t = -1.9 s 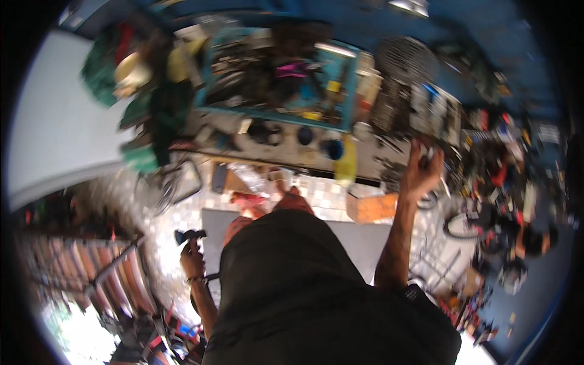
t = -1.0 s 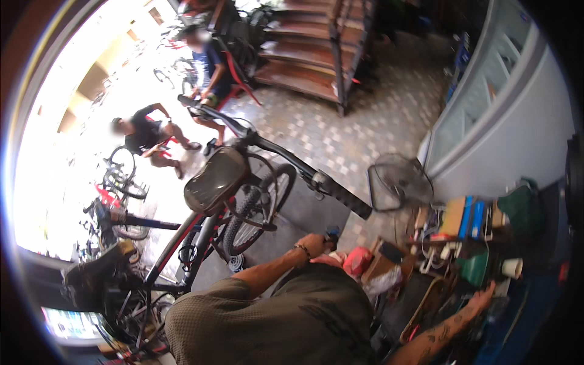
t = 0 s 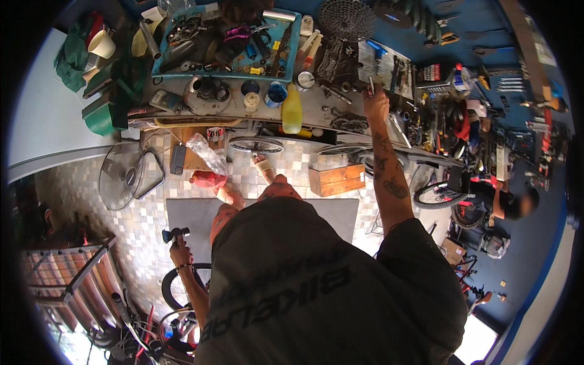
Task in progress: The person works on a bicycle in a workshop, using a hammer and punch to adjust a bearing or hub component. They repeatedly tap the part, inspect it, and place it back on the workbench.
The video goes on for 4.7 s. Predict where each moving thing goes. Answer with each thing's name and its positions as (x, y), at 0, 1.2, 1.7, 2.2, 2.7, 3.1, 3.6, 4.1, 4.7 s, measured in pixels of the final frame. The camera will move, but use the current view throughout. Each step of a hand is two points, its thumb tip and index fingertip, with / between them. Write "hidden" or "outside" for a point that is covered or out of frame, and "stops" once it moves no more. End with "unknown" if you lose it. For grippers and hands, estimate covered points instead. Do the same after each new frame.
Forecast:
black-handled hammer: (177, 239) hidden (216, 261) (213, 263) (210, 264) (200, 257) (187, 246) hidden hidden
steel punch rod: (371, 87) (351, 94) (359, 82) (282, 155) (109, 85) (114, 68) (132, 91) (263, 172) (307, 206)
dark cylindrical freehub body: hidden (345, 88) (315, 99) (263, 123) (105, 92) (114, 77) (180, 122) (254, 170) (299, 187)
left hand: (179, 234)/(186, 245) (234, 255)/(239, 264) (218, 255)/(226, 263) (228, 261)/(231, 266) (213, 261)/(218, 264) (221, 258)/(224, 262) (195, 236)/(199, 242) (214, 216)/(213, 221) (219, 229)/(217, 232)
right hand: (366, 91)/(372, 88) (343, 96)/(348, 93) (349, 86)/(352, 88) (274, 121)/(277, 131) (106, 96)/(111, 82) (108, 83)/(108, 75) (122, 110)/(129, 103) (252, 178)/(255, 163) (313, 181)/(286, 186)

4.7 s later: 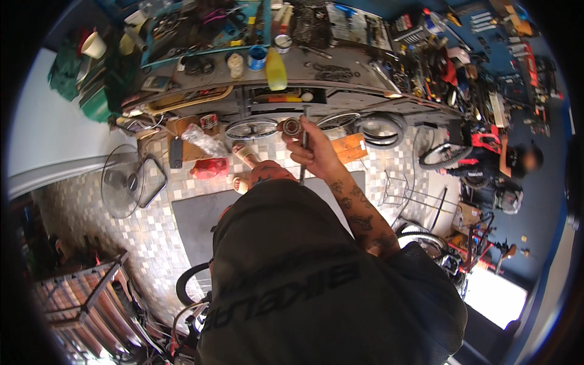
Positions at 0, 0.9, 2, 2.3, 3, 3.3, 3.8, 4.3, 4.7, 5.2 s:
black-handled hammer: hidden hidden (204, 154) (243, 118) (271, 122) (302, 86) (292, 86) (349, 70) stops
steel punch rod: (304, 146) (275, 134) hidden hidden (395, 62) (390, 54) (391, 55) (385, 87) (395, 69) (394, 72)
dark cylindrical freehub body: (292, 127) (252, 136) (239, 174) (278, 140) hidden hidden hidden hidden (380, 71) (378, 71)
blue metal ring: hidden hidden hidden (388, 65) (388, 65) (381, 69) (368, 75) (353, 82) (340, 84) (337, 83)
left hand: (225, 214)/(224, 219) (220, 247)/(219, 251) (228, 177)/(219, 161) (266, 139)/(257, 130) (297, 141)/(288, 141) (302, 109)/(292, 95) (296, 102)/(284, 92) (385, 85)/(378, 58) (376, 83)/(373, 58) (376, 85)/(372, 56)
right hand: (304, 117)/(279, 130) (253, 150)/(249, 126) (248, 188)/(235, 167) (289, 150)/(281, 128) (389, 64)/(393, 65) (378, 67)/(385, 64) (378, 69)/(384, 62) (383, 71)/(373, 78) (380, 80)/(381, 61) (380, 84)/(373, 65)

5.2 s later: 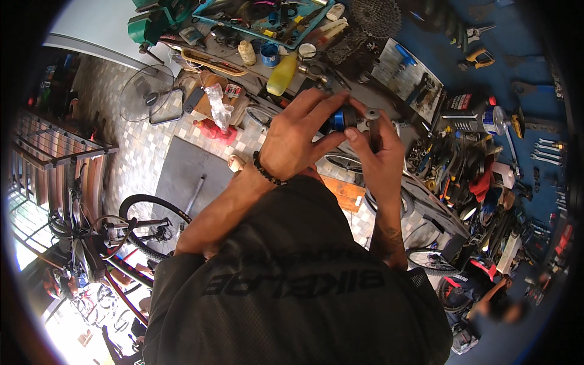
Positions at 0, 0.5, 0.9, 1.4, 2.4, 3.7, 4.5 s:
black-handled hammer: (304, 87) (304, 87) (304, 87) (304, 87) (304, 87) (304, 87) (259, 100)
steel punch rod: (374, 130) (370, 129) (371, 122) (375, 124) (295, 115) (153, 70) (351, 179)
dark cylindrical freehub body: (349, 118) (352, 132) (353, 140) (358, 144) (262, 116) (146, 85) (337, 174)
blue metal ring: (339, 120) (360, 127) (362, 135) (365, 142) (280, 119) (186, 84) (346, 176)
left hand: (340, 134)/(345, 95) (352, 152)/(353, 114) (355, 163)/(354, 123) (350, 167)/(351, 128) (271, 133)/(244, 103) (150, 138)/(147, 130) (309, 125)/(301, 115)
right hand: (342, 134)/(353, 110) (360, 137)/(345, 117) (365, 149)/(335, 121) (363, 146)/(336, 125) (250, 133)/(256, 97) (138, 94)/(151, 83) (325, 179)/(336, 171)

